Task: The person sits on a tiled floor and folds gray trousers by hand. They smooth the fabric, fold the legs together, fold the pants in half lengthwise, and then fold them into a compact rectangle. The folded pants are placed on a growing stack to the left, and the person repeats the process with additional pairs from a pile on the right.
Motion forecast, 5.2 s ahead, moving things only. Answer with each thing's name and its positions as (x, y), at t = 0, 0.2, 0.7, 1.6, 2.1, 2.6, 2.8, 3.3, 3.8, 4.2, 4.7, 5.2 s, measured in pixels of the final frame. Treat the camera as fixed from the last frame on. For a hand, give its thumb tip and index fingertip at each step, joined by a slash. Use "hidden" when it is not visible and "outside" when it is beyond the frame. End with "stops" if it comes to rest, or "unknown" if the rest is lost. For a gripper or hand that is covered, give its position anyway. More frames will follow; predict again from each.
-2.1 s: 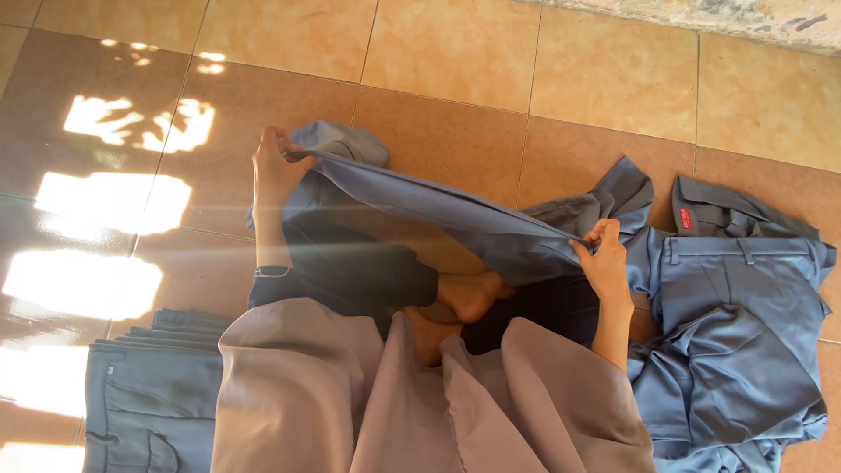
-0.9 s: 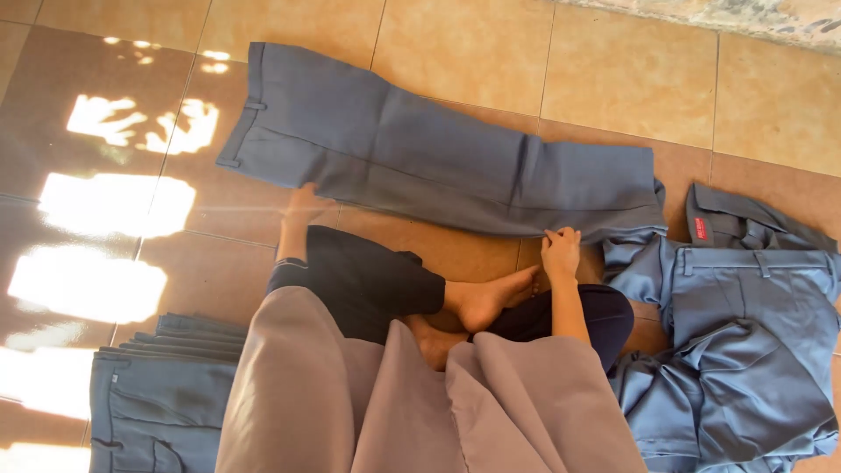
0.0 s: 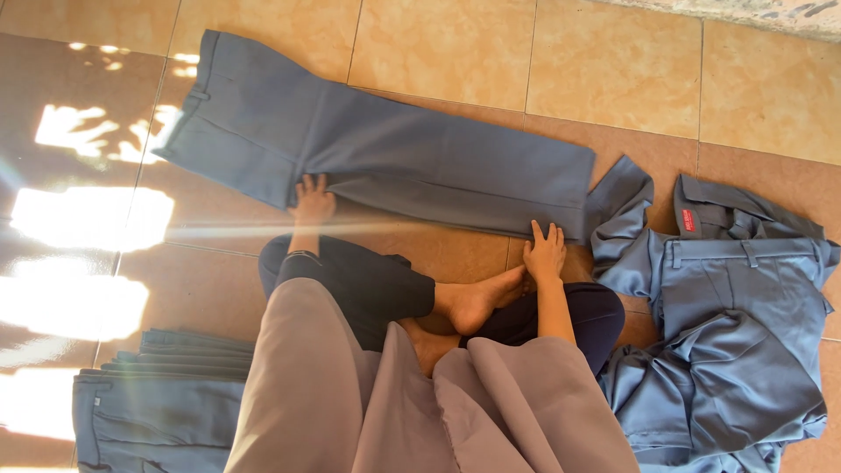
gray trousers with flap pocket: (374, 147) (355, 151) (359, 150) (358, 147) (361, 150) (360, 150) (366, 150) (394, 158) (378, 155) (356, 152) (351, 153) (338, 153)
left hand: (326, 192)/(324, 174) (323, 210)/(307, 180) (366, 215)/(366, 208) (365, 203)/(364, 198) (370, 214)/(369, 208) (369, 218)/(363, 197) (371, 209)/(355, 185) (373, 213)/(360, 188) (375, 203)/(368, 191) (448, 216)/(439, 219) (399, 197)/(398, 192) (330, 186)/(317, 179)
right hand: (528, 243)/(534, 224) (528, 243)/(530, 221) (544, 228)/(554, 223) (555, 230)/(563, 224) (539, 230)/(554, 226) (553, 218)/(563, 219) (579, 214)/(584, 225) (580, 207)/(594, 198) (487, 216)/(492, 205) (436, 231)/(438, 220) (487, 240)/(502, 222) (464, 236)/(473, 223)

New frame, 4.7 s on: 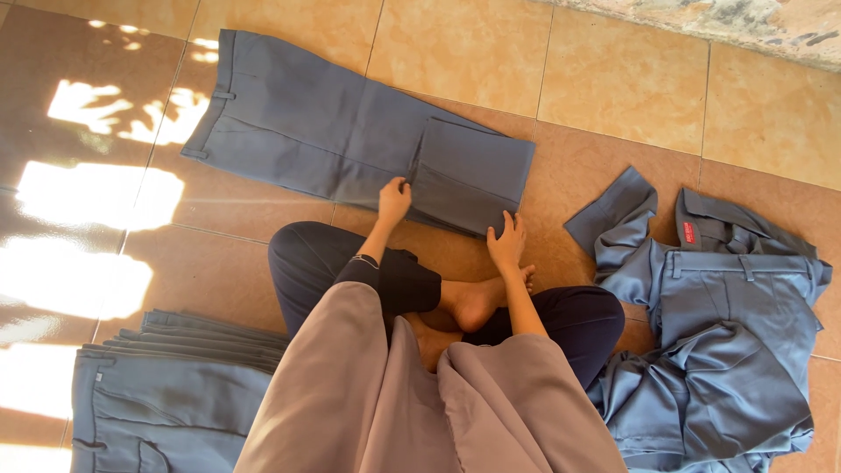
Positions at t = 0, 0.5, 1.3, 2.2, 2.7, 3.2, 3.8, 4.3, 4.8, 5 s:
gray trousers with flap pocket: (361, 137) (350, 135) (382, 143) (460, 165) (459, 165) (455, 165) (438, 167) (418, 160) stops
left hand: (406, 184)/(404, 179) (339, 169)/(326, 160) (376, 192)/(366, 170) (354, 175)/(342, 165) (351, 180)/(332, 180) (408, 192)/(405, 188) (446, 194)/(442, 187) (351, 166)/(348, 158) (434, 227)/(403, 188) (436, 247)/(425, 198)
right hand: (490, 228)/(505, 212) (468, 222)/(477, 211) (520, 225)/(520, 212) (520, 227)/(518, 212) (514, 228)/(517, 210) (515, 220)/(527, 201) (457, 228)/(473, 204) (457, 241)/(480, 206) (464, 243)/(453, 219) (468, 235)/(459, 226)

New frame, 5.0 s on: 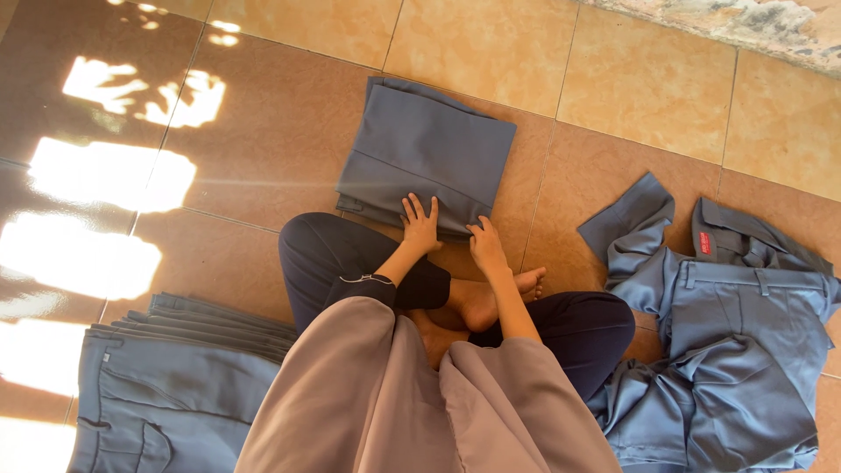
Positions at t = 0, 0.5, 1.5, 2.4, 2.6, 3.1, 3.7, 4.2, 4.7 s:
gray trousers with flap pocket: (427, 158) (457, 161) (473, 167) (470, 170) (468, 172) (467, 175) (467, 172) (470, 175) (493, 180)
left hand: (442, 247)/(433, 197) (393, 179)/(393, 149) (413, 200)/(390, 184) (416, 211)/(395, 193) (419, 210)/(406, 204) (410, 212)/(399, 209) (410, 207)/(391, 205) (416, 210)/(392, 182) (474, 254)/(485, 214)
right hand: (475, 237)/(467, 227) (477, 230)/(478, 210) (515, 235)/(514, 230) (493, 226)/(501, 220) (496, 231)/(506, 228) (489, 236)/(501, 228) (491, 228)/(498, 230) (492, 232)/(524, 230) (527, 216)/(550, 194)

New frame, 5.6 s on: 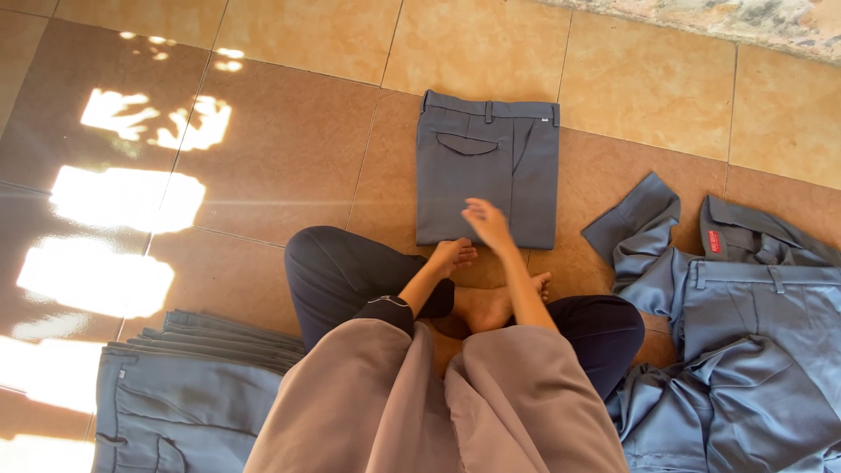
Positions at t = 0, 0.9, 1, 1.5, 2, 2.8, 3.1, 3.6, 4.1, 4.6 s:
gray trousers with flap pocket: (486, 171) (475, 171) (475, 172) (476, 175) (476, 178) (474, 191) (475, 193) (474, 191) (483, 211) (471, 216)
left hand: (470, 239)/(469, 244) (407, 220)/(395, 213) (409, 219)/(397, 207) (422, 221)/(406, 211) (437, 222)/(418, 208) (419, 200)/(402, 210) (407, 203)/(400, 202) (427, 197)/(409, 196) (430, 187)/(421, 189) (396, 190)/(396, 189)
right hand: (462, 210)/(466, 200) (513, 236)/(534, 227) (515, 237)/(533, 227) (509, 236)/(515, 231) (507, 234)/(520, 230) (514, 237)/(520, 241) (525, 231)/(526, 239) (513, 225)/(524, 220) (529, 211)/(536, 216) (536, 208)/(542, 206)

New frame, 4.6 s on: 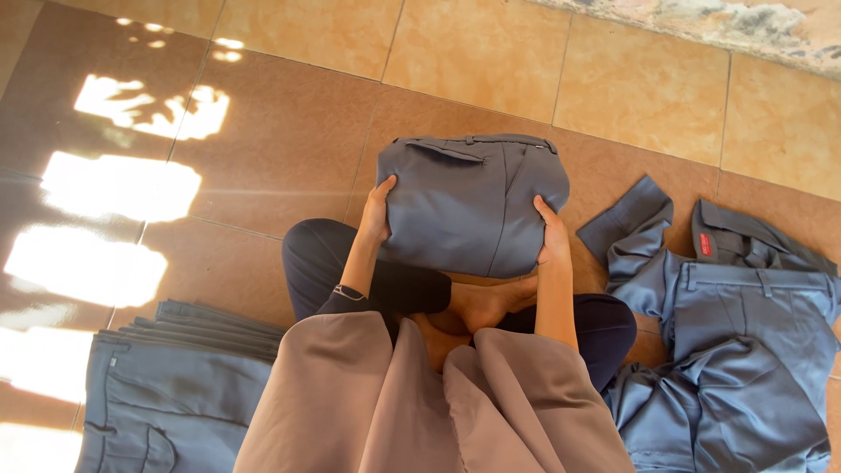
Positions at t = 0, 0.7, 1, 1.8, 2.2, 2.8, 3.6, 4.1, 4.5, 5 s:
gray trousers with flap pocket: (470, 204) (292, 236) (206, 295) (149, 454) (164, 448) (168, 443) stops
left hand: (398, 175)/(397, 176) (176, 279)/(189, 272) (79, 382)/(106, 367) outside outside outside (172, 444)/(128, 470) (160, 446)/(114, 472) (148, 391)/(86, 408) (238, 280)/(190, 266)
right hand: (534, 197)/(539, 196) (355, 189)/(362, 173) (258, 232)/(261, 215) (147, 432)/(176, 401) (200, 401)/(209, 395) (168, 431)/(132, 409) (170, 461)/(143, 430) (170, 454)/(134, 428) (142, 414)/(108, 376) (245, 286)/(241, 235)

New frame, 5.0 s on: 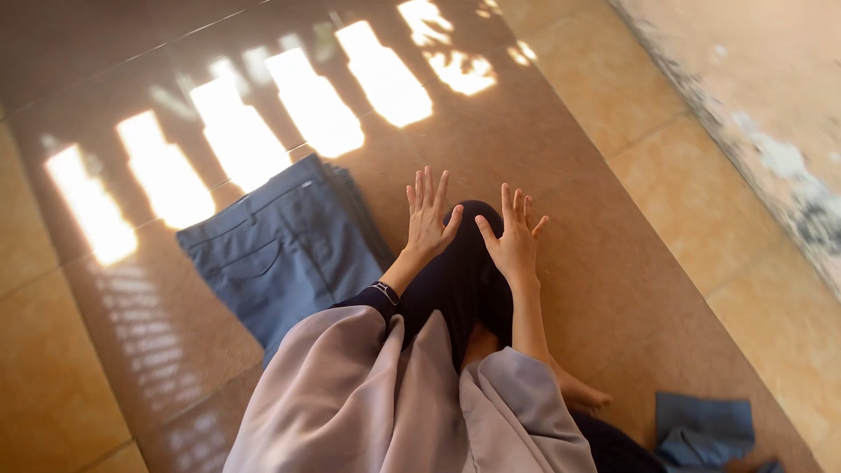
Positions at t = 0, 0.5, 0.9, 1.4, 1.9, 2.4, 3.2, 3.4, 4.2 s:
left hand: (461, 208)/(446, 172) (598, 261)/(604, 223) (688, 354)/(706, 320) outside outside outside outside outside outside
right hand: (476, 218)/(505, 184) (623, 291)/(666, 277) (710, 405)/(762, 414) outside outside outside outside outside outside

